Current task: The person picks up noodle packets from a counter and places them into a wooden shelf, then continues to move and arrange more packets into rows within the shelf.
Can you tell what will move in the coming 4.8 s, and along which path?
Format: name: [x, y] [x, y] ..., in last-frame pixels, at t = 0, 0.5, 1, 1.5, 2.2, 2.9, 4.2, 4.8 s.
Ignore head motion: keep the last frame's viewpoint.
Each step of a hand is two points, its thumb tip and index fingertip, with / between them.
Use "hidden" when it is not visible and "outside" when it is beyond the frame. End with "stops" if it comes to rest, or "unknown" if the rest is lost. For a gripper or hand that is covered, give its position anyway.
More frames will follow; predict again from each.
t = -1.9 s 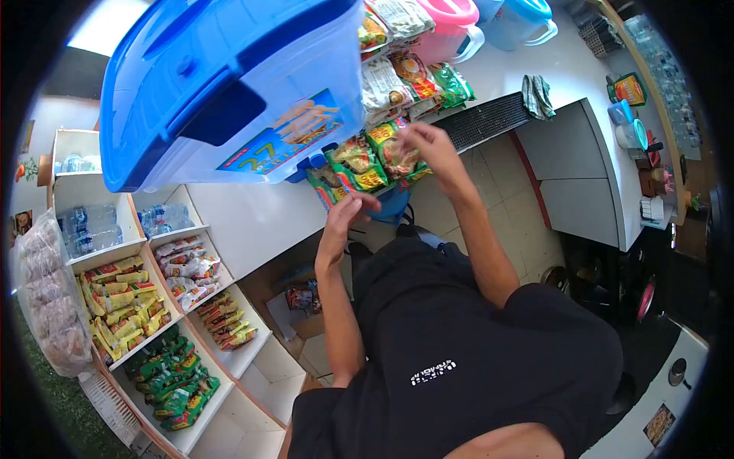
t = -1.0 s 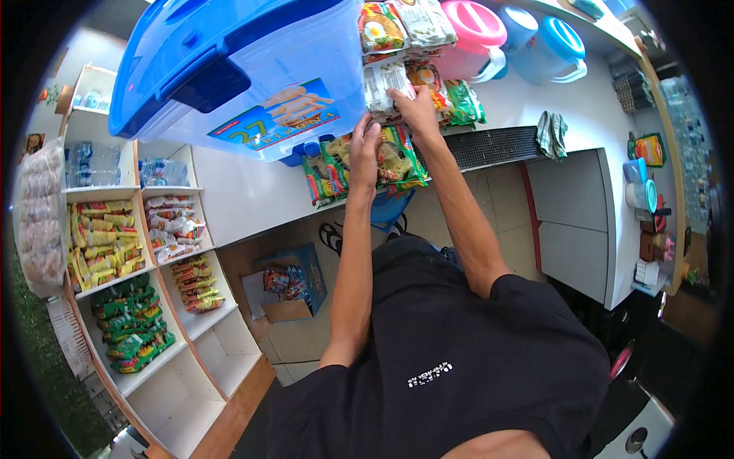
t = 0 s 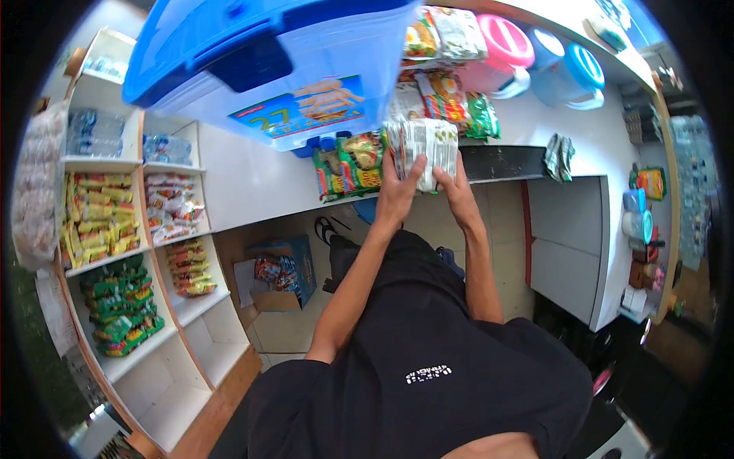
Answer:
bunch of white noodle packets: [423, 151] [294, 218] [201, 204] [162, 191] [167, 186] [169, 186] [162, 189] [163, 191]
left hand: [422, 156]/[406, 143] [295, 226]/[289, 211] [182, 227]/[187, 217] [162, 201]/[142, 204] [163, 211]/[147, 209] [158, 198]/[161, 202] [163, 201]/[157, 206] [156, 209]/[155, 203]
right hand: [436, 169]/[441, 145] [314, 223]/[314, 182] [205, 192]/[207, 188] [162, 181]/[165, 180] [167, 174]/[166, 179] [164, 176]/[165, 178] [153, 175]/[152, 179] [152, 173]/[157, 180]

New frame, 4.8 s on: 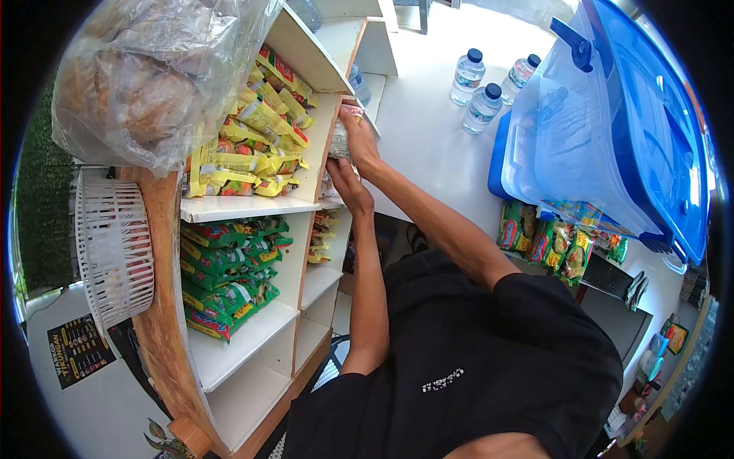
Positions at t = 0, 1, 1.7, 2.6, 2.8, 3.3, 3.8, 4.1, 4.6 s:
bunch of white noodle packets: [341, 137] [344, 131] [343, 129] [341, 153] stops
bunch of red-orange and white noodle packets: [612, 233] [612, 233] [612, 233] [612, 233] [612, 233] [612, 233] [620, 222] [618, 222] [627, 266]
left hand: [342, 161]/[331, 147] [334, 151]/[330, 141] [330, 150]/[328, 142] [354, 171]/[347, 157] [417, 199]/[421, 184] [558, 263]/[561, 258] [593, 275]/[594, 273] [565, 276]/[565, 269] [562, 278]/[563, 270]
right hand: [346, 110]/[337, 118] [337, 126]/[336, 135] [339, 129]/[339, 137] [368, 162]/[362, 168] [439, 215]/[427, 214] [616, 272]/[610, 264] [621, 229]/[608, 228] [618, 215]/[609, 214] [626, 273]/[619, 256]

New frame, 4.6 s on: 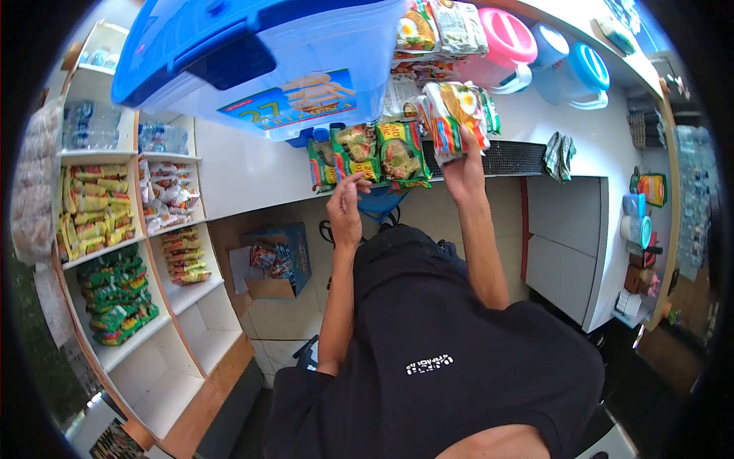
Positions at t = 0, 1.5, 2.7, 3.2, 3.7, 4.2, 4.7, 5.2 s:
bunch of red-orange and white noodle packets: [454, 118] [200, 262] [176, 249] stops
bunch of green noodle packets: [399, 153] [399, 153] [399, 153] [399, 153] [399, 153] [401, 150] [401, 147] [419, 160]
left hand: [351, 183]/[363, 174] [206, 280]/[208, 272] [165, 252]/[167, 250] [173, 249]/[166, 251] [294, 210]/[296, 198] [398, 188]/[384, 172] [408, 186]/[385, 170] [393, 196]/[376, 173]
right hand: [466, 128]/[456, 118] [207, 279]/[201, 249] [191, 251]/[194, 240] [260, 219]/[268, 209] [402, 183]/[393, 185] [423, 160]/[428, 156] [405, 156]/[421, 156] [424, 176]/[440, 158]

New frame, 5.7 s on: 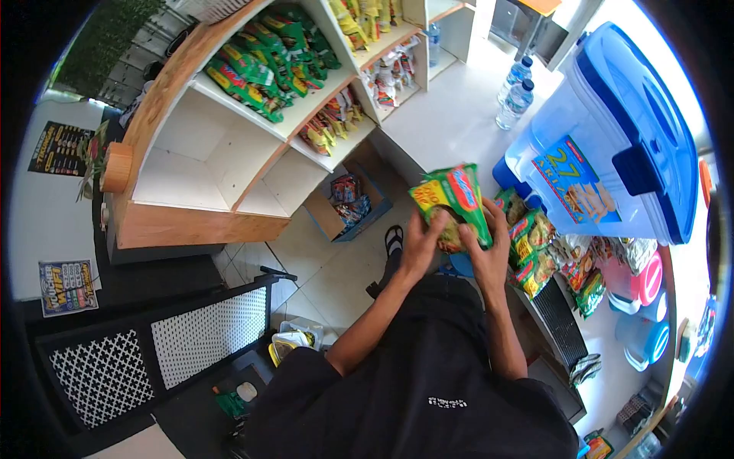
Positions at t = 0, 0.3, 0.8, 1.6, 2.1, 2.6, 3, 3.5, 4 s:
bunch of green noodle packets: [453, 204] [340, 114] [273, 34] [287, 40] [294, 43] stops
green noodle packet: [536, 273] [536, 273] [536, 273] [536, 273] [536, 273] [536, 273] [537, 272] [550, 296] [511, 221]
left hand: [444, 214]/[437, 196] [310, 122]/[313, 109] [265, 45]/[243, 42] [281, 16]/[271, 15] [324, 38]/[274, 33] [505, 273]/[497, 270] [525, 275]/[514, 273] [540, 303]/[530, 291] [508, 242]/[495, 209]
right hand: [462, 227]/[483, 200] [363, 95]/[360, 100] [290, 4]/[285, 17] [267, 55]/[271, 18] [389, 151]/[392, 140] [545, 287]/[552, 297] [538, 285]/[531, 288] [551, 311]/[550, 309] [534, 253]/[548, 227]

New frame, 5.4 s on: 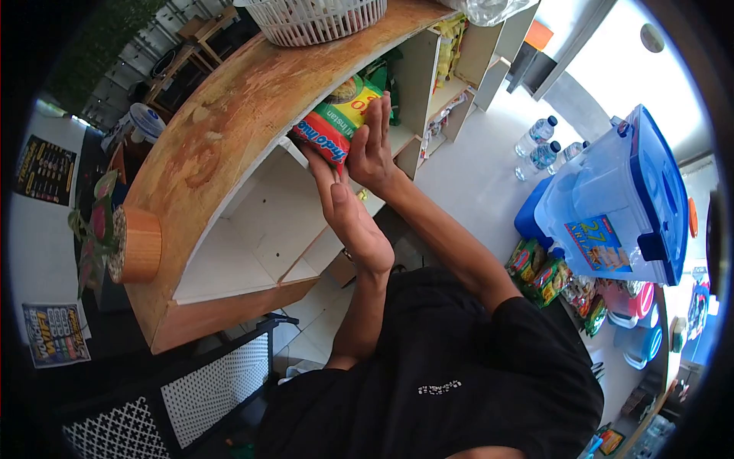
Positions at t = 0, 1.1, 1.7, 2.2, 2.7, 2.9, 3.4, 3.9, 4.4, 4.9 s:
green noodle packet: [341, 117] [315, 118] [306, 99] stops
bunch of green noodle packets: [548, 282] [548, 282] [548, 282] [548, 282] [550, 282] [557, 286] [496, 291] [354, 245] [345, 226] [337, 220]
left hand: [336, 190]/[311, 131] [360, 251]/[311, 209] [410, 232]/[407, 211] [538, 269]/[535, 265] [552, 279]/[542, 274] [556, 284]/[546, 281] [486, 300]/[484, 294] [372, 273]/[348, 256] [341, 243]/[329, 226] [325, 229]/[317, 217]
right hand: [336, 139]/[338, 131] [314, 145]/[294, 112] [443, 223]/[439, 205] [565, 323]/[560, 320] [551, 293]/[550, 293] [561, 297]/[560, 297] [500, 302]/[505, 285] [360, 263]/[369, 233] [344, 243]/[358, 231] [337, 238]/[340, 221]

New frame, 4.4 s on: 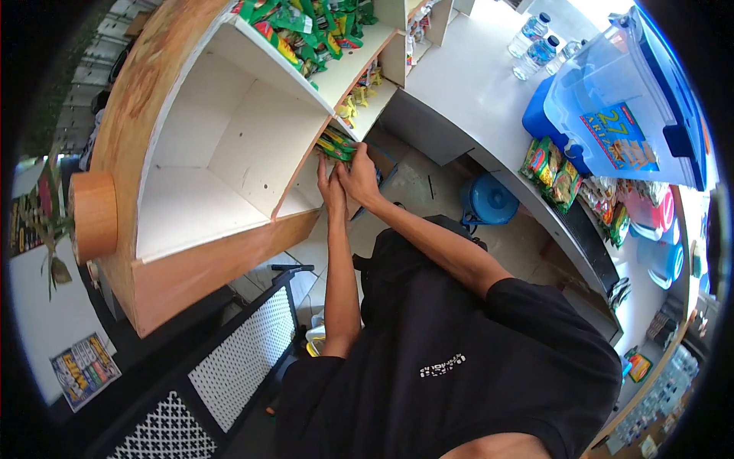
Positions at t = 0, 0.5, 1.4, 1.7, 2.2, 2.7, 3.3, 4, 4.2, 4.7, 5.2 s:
bunch of green noodle packets: [564, 186] [564, 186] [564, 186] [567, 184] [577, 191] [575, 204] [453, 162] [319, 162] [319, 159] [317, 159] [310, 159]
left hand: [337, 165]/[321, 151] [317, 155]/[305, 145] [536, 188]/[533, 181] [562, 204]/[556, 185] [567, 207]/[560, 189] [571, 214]/[565, 198] [458, 189]/[437, 169] [315, 169]/[301, 163] [306, 162]/[302, 160] [299, 161]/[298, 159] [350, 185]/[338, 182]
right hand: [340, 163]/[353, 147] [331, 160]/[332, 142] [567, 204]/[566, 207] [563, 191]/[561, 197] [570, 202]/[581, 206] [567, 215]/[578, 212] [458, 186]/[466, 158] [325, 175]/[336, 149] [315, 169]/[325, 153] [322, 169]/[325, 156] [423, 142]/[414, 147]

